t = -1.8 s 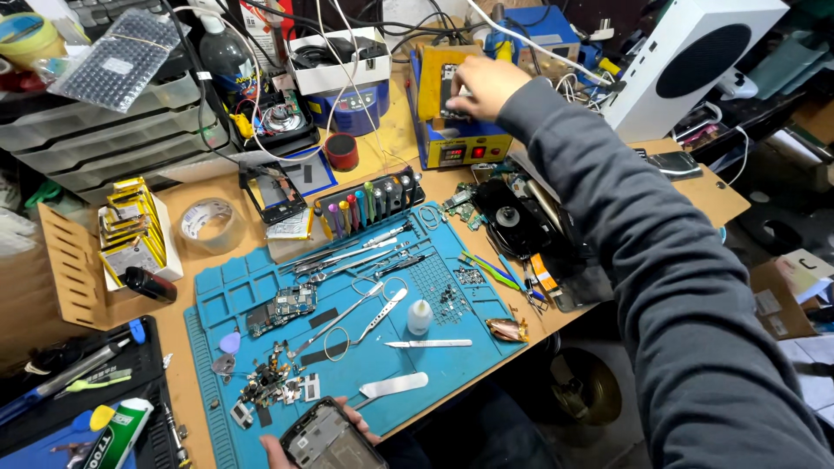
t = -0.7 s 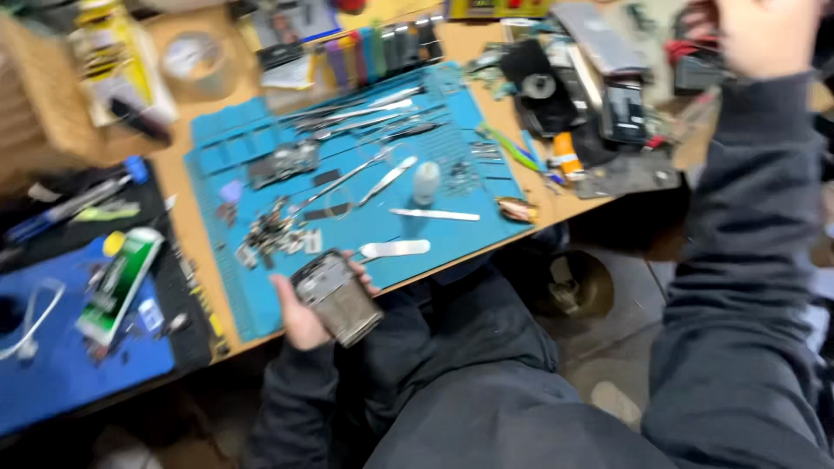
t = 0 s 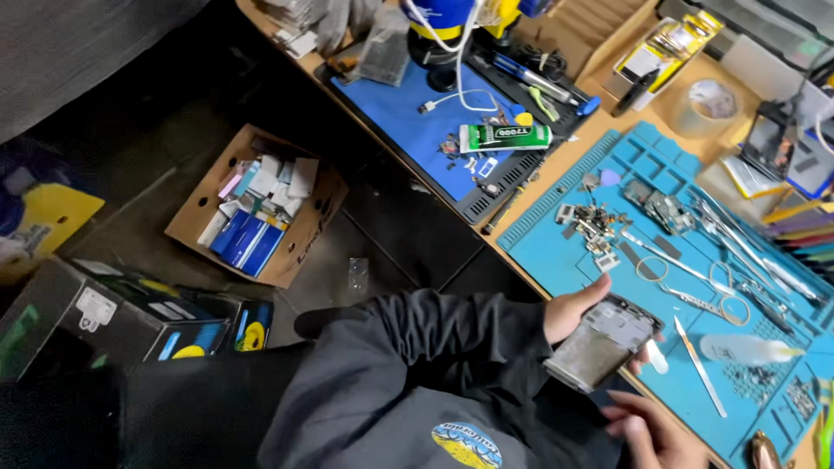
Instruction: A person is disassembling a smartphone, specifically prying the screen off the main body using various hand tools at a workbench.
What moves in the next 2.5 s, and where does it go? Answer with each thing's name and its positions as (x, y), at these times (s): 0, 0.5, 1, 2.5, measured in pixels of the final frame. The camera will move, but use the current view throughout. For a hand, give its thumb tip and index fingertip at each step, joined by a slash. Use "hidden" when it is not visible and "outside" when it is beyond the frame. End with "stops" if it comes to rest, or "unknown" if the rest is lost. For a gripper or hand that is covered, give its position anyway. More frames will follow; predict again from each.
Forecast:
silver phone housing with black rim: (602, 343) (614, 366) (608, 372) (606, 332)
left hand: (605, 273)/(649, 335) (620, 298)/(649, 342) (622, 314)/(631, 335) (742, 56)/(749, 40)
right hand: (639, 412)/(621, 401) (593, 405)/(589, 396) (606, 416)/(596, 409) (621, 385)/(603, 405)

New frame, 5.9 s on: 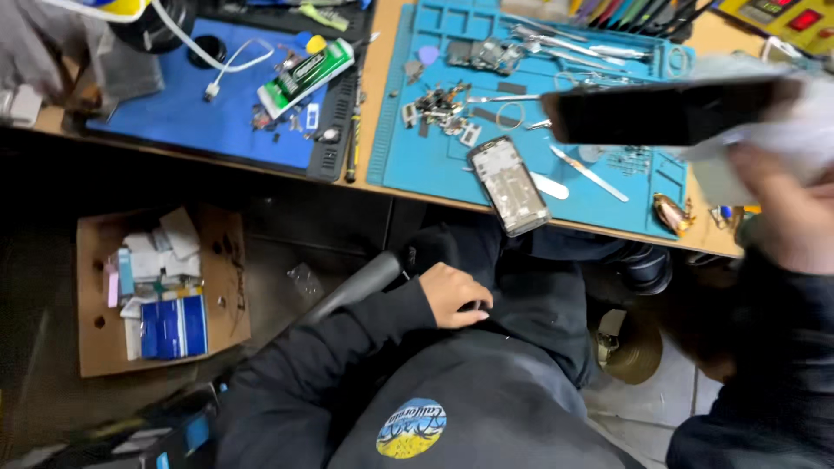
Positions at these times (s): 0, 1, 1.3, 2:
silver phone housing with black rim: (508, 185) (508, 185) (508, 185) (525, 188)
bubble wrap pouch: hidden (444, 168) (439, 177) (457, 218)
left hand: (486, 314)/(485, 303) (494, 308)/(492, 295) (472, 265)/(474, 248) (427, 261)/(451, 245)

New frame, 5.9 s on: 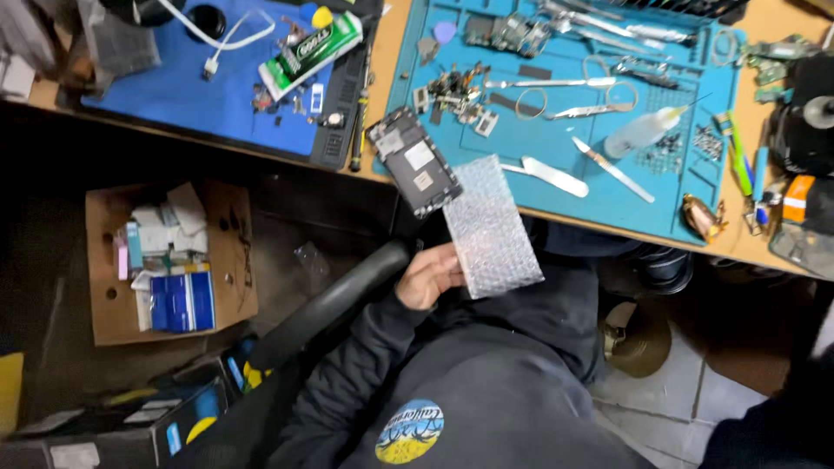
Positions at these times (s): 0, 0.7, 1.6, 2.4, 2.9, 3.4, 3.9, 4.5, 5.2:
bubble wrap pouch: (491, 227) (520, 214) (467, 320) (460, 311) (456, 310) (466, 310) (466, 310) (443, 298) (413, 198)
left hand: (451, 258)/(465, 249) (412, 249)/(419, 246) (417, 242)/(418, 242) (403, 222)/(394, 228) (410, 236)/(400, 237) (409, 237)/(399, 240) (423, 238)/(413, 247) (433, 285)/(441, 279) (411, 213)/(423, 211)
right hand: (672, 276)/(674, 246) (537, 245)/(531, 253) (498, 308)/(497, 281) (492, 293)/(489, 268) (482, 291)/(481, 272) (581, 222)/(589, 216) (559, 188)/(565, 184) (580, 192)/(576, 190) (582, 193)/(578, 194)

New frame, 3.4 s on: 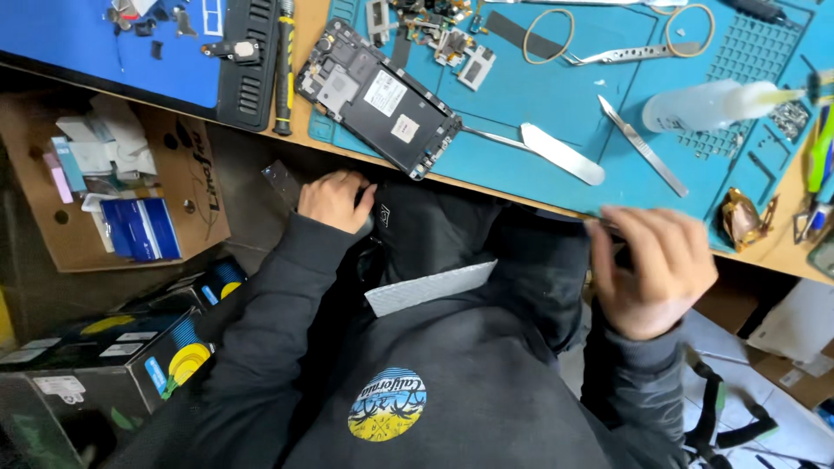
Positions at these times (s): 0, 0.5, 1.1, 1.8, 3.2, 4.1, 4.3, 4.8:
black phone screen assembly: (379, 99) (379, 99) (379, 99) (379, 99) (388, 106) (370, 58) (428, 59) (437, 73)
bubble wrap pouch: (430, 288) (430, 288) (391, 317) (338, 208) (389, 179) (275, 86) (357, 53) (397, 69)
left hand: (371, 189)/(360, 190) (379, 211)/(367, 220) (378, 304)/(388, 295) (335, 228)/(349, 236) (407, 203)/(420, 179) (284, 92)/(235, 8) (361, 47)/(340, 1) (423, 93)/(400, 26)
right hand: (584, 217)/(596, 213) (563, 164)/(572, 161) (591, 173)/(585, 171) (593, 175)/(587, 175) (591, 174)/(589, 178) (590, 175)/(590, 181) (593, 187)/(590, 187) (585, 186)/(584, 185)

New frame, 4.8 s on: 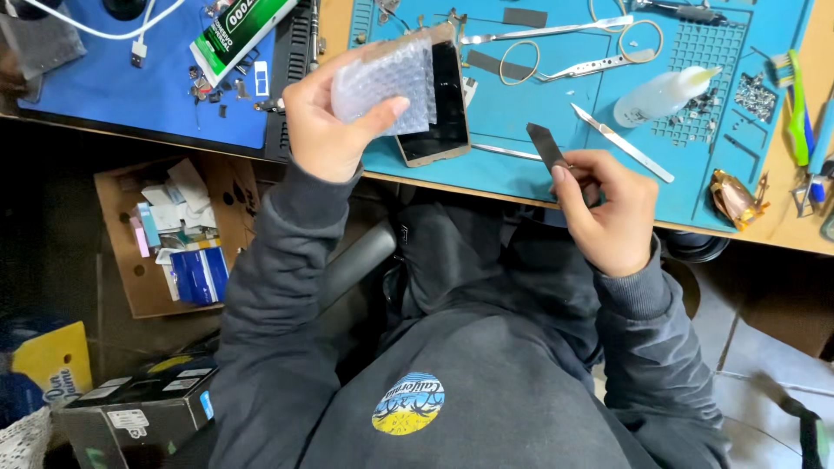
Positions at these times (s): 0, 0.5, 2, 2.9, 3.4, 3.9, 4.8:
black phone screen assembly: (427, 95) (438, 119) (512, 128) (508, 125) (510, 128) (521, 135) (526, 137)
bubble wrap pouch: (384, 86) (421, 145) (517, 162) (520, 164) (522, 169) (529, 166) (531, 164)
flat metal pry blade: (549, 151) (558, 153) (588, 186) (588, 182) (590, 179) (578, 172) (580, 174)
left hand: (404, 100)/(382, 54) (439, 153)/(435, 128) (529, 139)/(531, 151) (531, 137)/(530, 150) (524, 138)/(529, 151) (525, 138)/(534, 147) (510, 133)/(522, 148)
right hand: (561, 169)/(560, 169) (571, 169)/(568, 172) (612, 191)/(601, 183) (611, 171)/(604, 180) (617, 158)/(603, 178) (603, 167)/(598, 175) (602, 189)/(595, 174)

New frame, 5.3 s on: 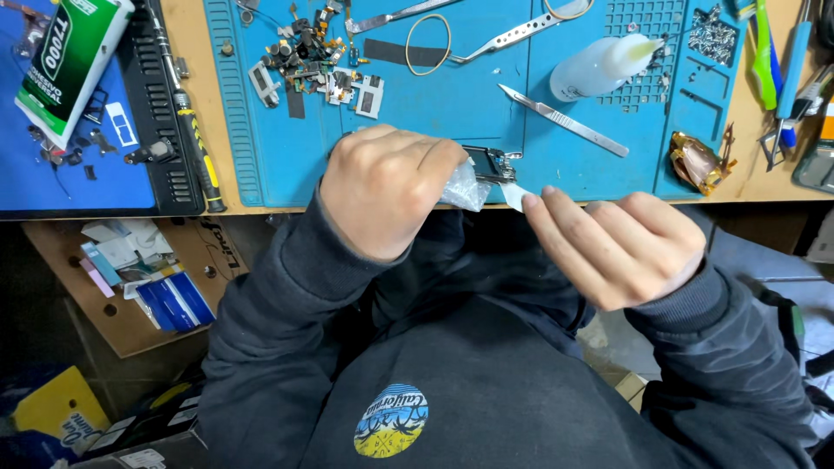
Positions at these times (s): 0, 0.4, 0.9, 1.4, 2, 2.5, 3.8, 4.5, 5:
black phone screen assembly: (443, 162) (435, 162) (433, 164) (434, 162) (436, 160) (433, 158) (417, 160) (399, 162) (352, 192)
bubble wrap pouch: (460, 186) (461, 189) (461, 191) (461, 190) (464, 189) (460, 188) (405, 178) (321, 169) (325, 197)
flat metal pry blade: (516, 197) (524, 193) (508, 197) (501, 198) (505, 195) (496, 189) (436, 180) (473, 178) (459, 194)
left hand: (431, 150)/(447, 167) (422, 152)/(438, 175) (415, 160)/(425, 190) (418, 157)/(427, 187) (432, 153)/(439, 178) (439, 158)/(451, 166) (372, 162)/(402, 156) (356, 176)/(335, 138) (373, 214)/(357, 179)
right hand: (547, 214)/(529, 195) (539, 193)/(542, 190) (524, 198)/(525, 188) (524, 215)/(517, 195) (534, 217)/(522, 191) (517, 200)/(514, 187) (460, 170)/(454, 183) (479, 173)/(478, 171) (459, 186)/(459, 179)

